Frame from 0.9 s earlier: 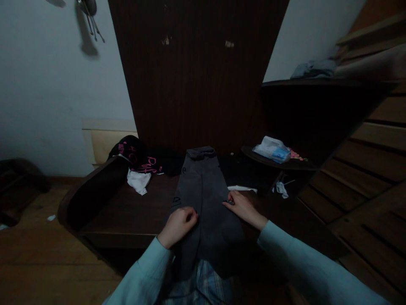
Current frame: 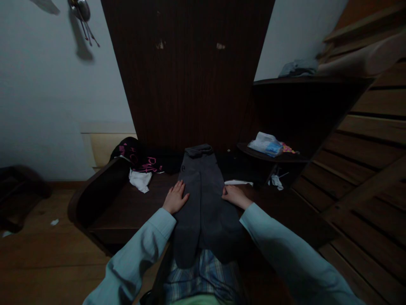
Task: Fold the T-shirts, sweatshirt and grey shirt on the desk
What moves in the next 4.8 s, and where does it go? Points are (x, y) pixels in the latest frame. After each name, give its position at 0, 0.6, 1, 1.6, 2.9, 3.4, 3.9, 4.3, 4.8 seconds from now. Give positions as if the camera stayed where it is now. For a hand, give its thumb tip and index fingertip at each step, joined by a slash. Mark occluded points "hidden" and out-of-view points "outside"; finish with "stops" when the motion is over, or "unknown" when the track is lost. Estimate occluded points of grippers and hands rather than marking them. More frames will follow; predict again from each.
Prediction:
left hand: (188, 194)/(186, 185) (188, 194)/(186, 185) (189, 193)/(187, 188) (206, 187)/(205, 180) (204, 184)/(208, 183) (204, 184)/(207, 183) (204, 184)/(207, 183) (204, 217)/(197, 221) (201, 220)/(200, 223)
right hand: (224, 197)/(223, 196) (228, 193)/(228, 194) (229, 192)/(229, 193) (235, 245)/(234, 243) (243, 227)/(246, 234) (242, 227)/(240, 227) (246, 222)/(248, 226) (208, 195)/(207, 199) (201, 186)/(203, 193)

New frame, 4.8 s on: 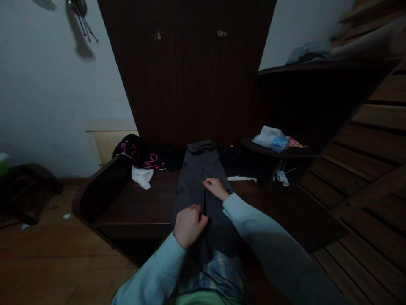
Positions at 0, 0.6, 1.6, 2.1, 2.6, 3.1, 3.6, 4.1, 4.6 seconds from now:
left hand: (202, 216)/(201, 219) (205, 217)/(202, 205) (203, 227)/(196, 208) (205, 183)/(205, 176) (205, 184)/(204, 176) (206, 184)/(204, 176) (199, 180)/(199, 180) (200, 191)/(199, 182) (197, 184)/(197, 176)
right hand: (203, 182)/(205, 189) (203, 181)/(204, 183) (202, 183)/(201, 177) (205, 183)/(203, 178) (207, 178)/(205, 176) (207, 179)/(204, 177) (210, 177)/(207, 175) (203, 190)/(203, 182) (200, 184)/(201, 177)

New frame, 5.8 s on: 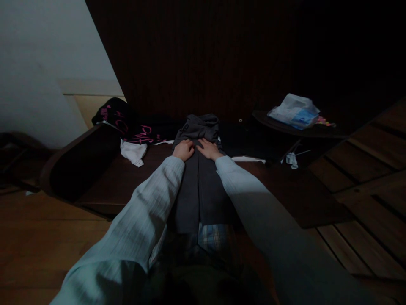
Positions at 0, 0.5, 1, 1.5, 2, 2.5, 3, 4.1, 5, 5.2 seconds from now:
dark grey shirt: (199, 166) (200, 169) (199, 168) (194, 166) (196, 167) (196, 168) (197, 168) (197, 168) (194, 170) (192, 170)
left hand: (193, 148)/(193, 148) (193, 154)/(193, 147) (192, 152)/(188, 145) (182, 148)/(181, 141) (182, 149)/(181, 143) (182, 150)/(182, 144) (182, 151)/(182, 144) (182, 151)/(181, 144) (181, 151)/(181, 145) (184, 152)/(181, 153)
right hand: (197, 147)/(198, 140) (204, 153)/(202, 148) (204, 163)/(203, 155) (200, 158)/(198, 153) (212, 157)/(211, 158) (216, 159)/(212, 155) (219, 158)/(214, 154) (222, 173)/(229, 177) (192, 166)/(189, 165) (191, 168)/(189, 167)

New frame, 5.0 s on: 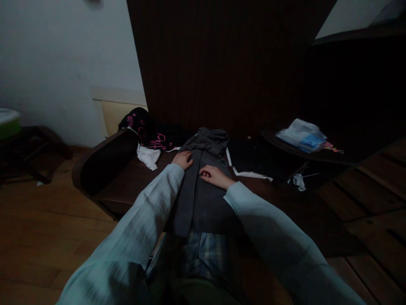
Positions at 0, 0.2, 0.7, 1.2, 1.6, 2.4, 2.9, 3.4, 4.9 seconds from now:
left hand: (192, 160)/(192, 155) (195, 162)/(191, 162) (198, 168)/(195, 172) (199, 164)/(197, 170) (202, 180)/(199, 178) (180, 227)/(199, 201) (189, 209)/(195, 192) (182, 195)/(181, 182) (165, 218)/(177, 207)
right hand: (201, 176)/(199, 174) (201, 177)/(199, 176) (202, 176)/(200, 176) (202, 173)/(199, 176) (197, 178)/(198, 180) (199, 175)/(201, 178) (197, 178)/(195, 167) (206, 173)/(206, 164) (242, 226)/(227, 217)

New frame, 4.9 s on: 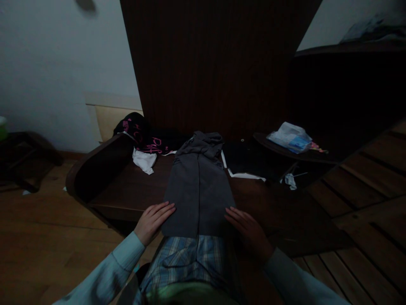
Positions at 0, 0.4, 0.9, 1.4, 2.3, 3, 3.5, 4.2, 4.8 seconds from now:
dark grey shirt: (200, 184) (202, 187) (206, 183) (207, 179) (206, 175) (205, 175) (204, 184) (204, 186) (204, 180)
left hand: (163, 222)/(175, 210) (164, 225)/(168, 230) (178, 176)/(180, 180) (183, 165)/(183, 169) (182, 167)/(180, 165) (174, 197)/(171, 185) (171, 209)/(177, 206) (179, 173)/(179, 168) (180, 165)/(182, 160)
right hand: (239, 227)/(224, 218) (248, 229)/(235, 225) (242, 184)/(237, 185) (234, 176)/(236, 182) (232, 176)/(234, 182) (239, 203)/(244, 213) (240, 216)/(250, 228) (233, 185)/(234, 185) (232, 174)/(234, 175)

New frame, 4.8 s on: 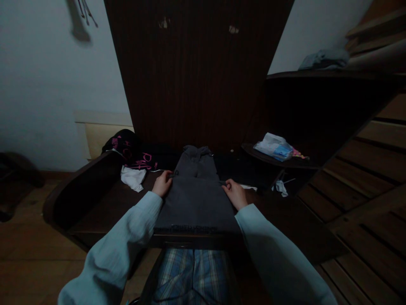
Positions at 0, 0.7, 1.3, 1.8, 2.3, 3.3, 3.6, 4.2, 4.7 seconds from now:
dark grey shirt: (197, 193) (196, 192) (196, 192) (196, 191) (196, 192) (196, 192) (196, 197) (198, 202) (196, 202)
left hand: (171, 179)/(173, 173) (169, 182)/(170, 174) (167, 189)/(166, 183) (159, 217)/(162, 198) (158, 217)/(161, 201) (161, 215)/(161, 218) (158, 228)/(165, 223) (176, 191)/(179, 187) (177, 183)/(175, 177)
right hand: (224, 185)/(226, 186) (226, 188)/(227, 187) (226, 192)/(230, 201) (232, 225)/(236, 232) (232, 228)/(237, 233) (232, 228)/(238, 234) (235, 233)/(242, 241) (220, 208)/(217, 205) (200, 172)/(198, 171)

